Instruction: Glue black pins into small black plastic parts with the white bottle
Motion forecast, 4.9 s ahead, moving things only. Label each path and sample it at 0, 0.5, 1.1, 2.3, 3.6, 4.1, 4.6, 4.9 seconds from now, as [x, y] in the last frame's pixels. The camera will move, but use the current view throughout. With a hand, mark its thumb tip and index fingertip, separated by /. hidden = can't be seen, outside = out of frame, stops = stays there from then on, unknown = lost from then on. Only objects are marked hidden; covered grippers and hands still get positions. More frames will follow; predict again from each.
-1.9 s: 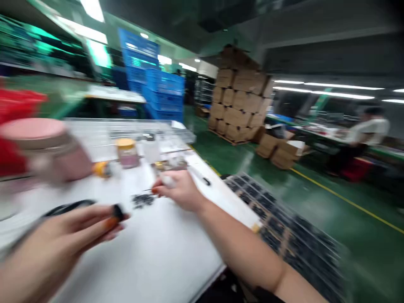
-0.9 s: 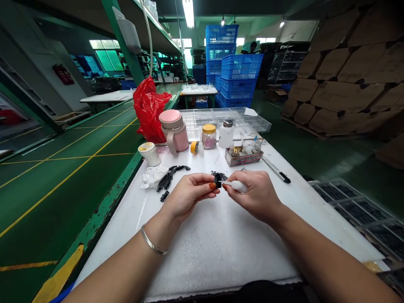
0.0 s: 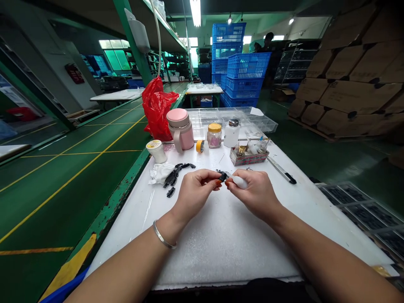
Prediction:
white glue bottle: [239, 181] [243, 180] [249, 181] [228, 189] [231, 177] [233, 181] [239, 181] [238, 184]
small black plastic part: [223, 178] [222, 176] [219, 174] [217, 177] [217, 170] [220, 172] stops
left hand: [223, 181]/[224, 179] [222, 179]/[218, 162] [223, 179]/[219, 173] [218, 180]/[219, 179] [220, 178]/[215, 171] [219, 178]/[216, 173] [220, 182]/[222, 177] [222, 181]/[223, 175]
right hand: [229, 182]/[230, 188] [226, 180]/[228, 186] [232, 179]/[232, 182] [228, 189]/[222, 189] [220, 176]/[222, 177] [222, 180]/[224, 179] [224, 181]/[226, 185] [226, 182]/[225, 182]

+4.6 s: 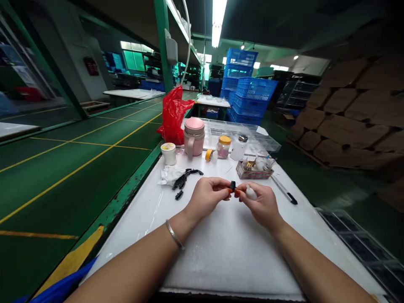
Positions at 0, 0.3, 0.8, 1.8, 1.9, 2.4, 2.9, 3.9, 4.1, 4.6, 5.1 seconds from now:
white glue bottle: [251, 193] [250, 196] [262, 185] [268, 176] [267, 176] [266, 178] [257, 184] [253, 198] [269, 191] [257, 192] [258, 190]
small black plastic part: [233, 186] [235, 185] [240, 183] [251, 172] [250, 172] [248, 176] [241, 180] [241, 184] [238, 181] [241, 185] [239, 190]
left hand: [235, 192]/[235, 186] [237, 191]/[237, 185] [236, 191]/[236, 183] [225, 190]/[230, 192] [225, 189]/[230, 193] [219, 194]/[224, 199] [245, 187]/[243, 182] [244, 189]/[242, 189] [239, 183]/[239, 183] [241, 188]/[240, 187] [241, 192]/[241, 194]
right hand: [237, 190]/[237, 195] [239, 192]/[237, 192] [245, 185]/[244, 189] [255, 175]/[253, 177] [254, 176]/[252, 177] [252, 179]/[251, 181] [242, 184]/[242, 189] [245, 190]/[243, 194] [251, 185]/[250, 186] [241, 190]/[241, 193] [242, 194]/[243, 201]

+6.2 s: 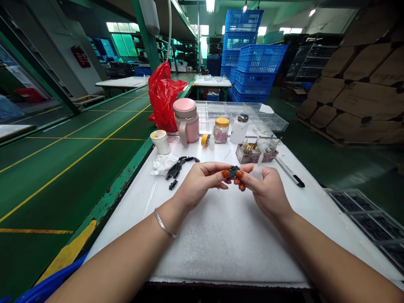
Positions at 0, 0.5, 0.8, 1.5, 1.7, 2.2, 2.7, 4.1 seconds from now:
white glue bottle: [257, 171] [258, 181] [257, 182] [256, 160] [264, 160] [275, 166] [270, 166] [253, 174]
small black plastic part: [233, 172] [235, 175] [235, 175] [222, 168] [219, 168] [223, 171] [224, 173] [231, 173]
left hand: [232, 173]/[237, 169] [235, 179]/[234, 175] [234, 179]/[234, 175] [223, 169]/[223, 169] [220, 169]/[221, 169] [221, 174]/[225, 171] [222, 175]/[227, 172] [233, 177]/[226, 175]
right hand: [236, 172]/[236, 177] [237, 178]/[239, 181] [236, 178]/[239, 180] [249, 159]/[254, 156] [255, 161]/[262, 159] [271, 164]/[268, 160] [264, 166]/[263, 161] [233, 175]/[234, 180]

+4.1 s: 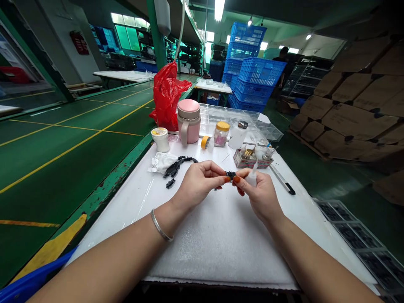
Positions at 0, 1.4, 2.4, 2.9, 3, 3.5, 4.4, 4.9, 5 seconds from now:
white glue bottle: [252, 178] [255, 181] [254, 184] [257, 185] [259, 188] [259, 195] stops
small black plastic part: [231, 175] [231, 184] [230, 186] [231, 188] [231, 191] [230, 196] stops
left hand: [233, 179]/[226, 177] [225, 175]/[219, 176] [230, 177]/[224, 177] [227, 176]/[223, 175] [226, 176]/[222, 175] [229, 181]/[220, 182] [233, 184]/[222, 189] [233, 187]/[225, 192] [232, 186]/[225, 192]
right hand: [233, 178]/[233, 182] [234, 182]/[239, 190] [234, 185]/[239, 193] [234, 186]/[240, 194] [235, 190]/[241, 196] [235, 197]/[240, 202] [236, 197]/[240, 205] stops

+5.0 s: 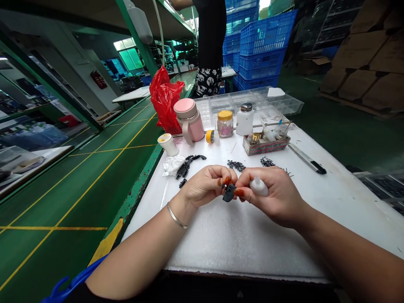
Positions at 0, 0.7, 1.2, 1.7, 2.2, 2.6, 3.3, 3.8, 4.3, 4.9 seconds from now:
white glue bottle: [258, 186] [256, 181] [257, 178] [264, 174] [264, 177] [263, 175] [261, 175] [259, 182] [264, 177] [263, 173]
small black plastic part: [229, 193] [231, 192] [232, 187] [237, 168] stops
left hand: [228, 180]/[226, 186] [232, 182]/[225, 184] [233, 179]/[228, 180] [238, 177]/[234, 164] [236, 177]/[237, 166] [236, 176]/[237, 164] [236, 176]/[231, 163] [238, 178]/[233, 165] stops
right hand: [231, 192]/[243, 199] [235, 187]/[244, 197] [237, 184]/[244, 193] [241, 172]/[245, 179] [241, 173]/[245, 180] [240, 171]/[242, 175] [241, 172]/[240, 173] [245, 172]/[241, 175] [243, 173]/[241, 175] [241, 172]/[240, 174]

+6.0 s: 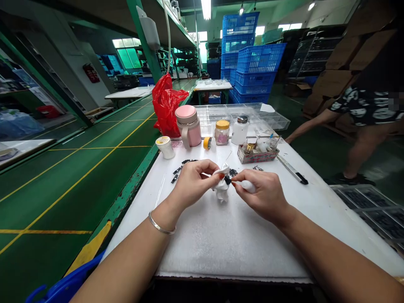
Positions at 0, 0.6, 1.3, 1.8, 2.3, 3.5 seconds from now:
white glue bottle: [246, 186] [238, 191] [249, 190] [251, 188] stops
crumpled white cloth: [221, 184] [221, 188] [193, 158] [164, 163] [160, 162] [160, 162]
left hand: [226, 175]/[221, 176] [218, 183]/[224, 172] [185, 153]/[188, 146] [154, 154]/[161, 140] [229, 175]/[230, 172] [233, 187]/[230, 182]

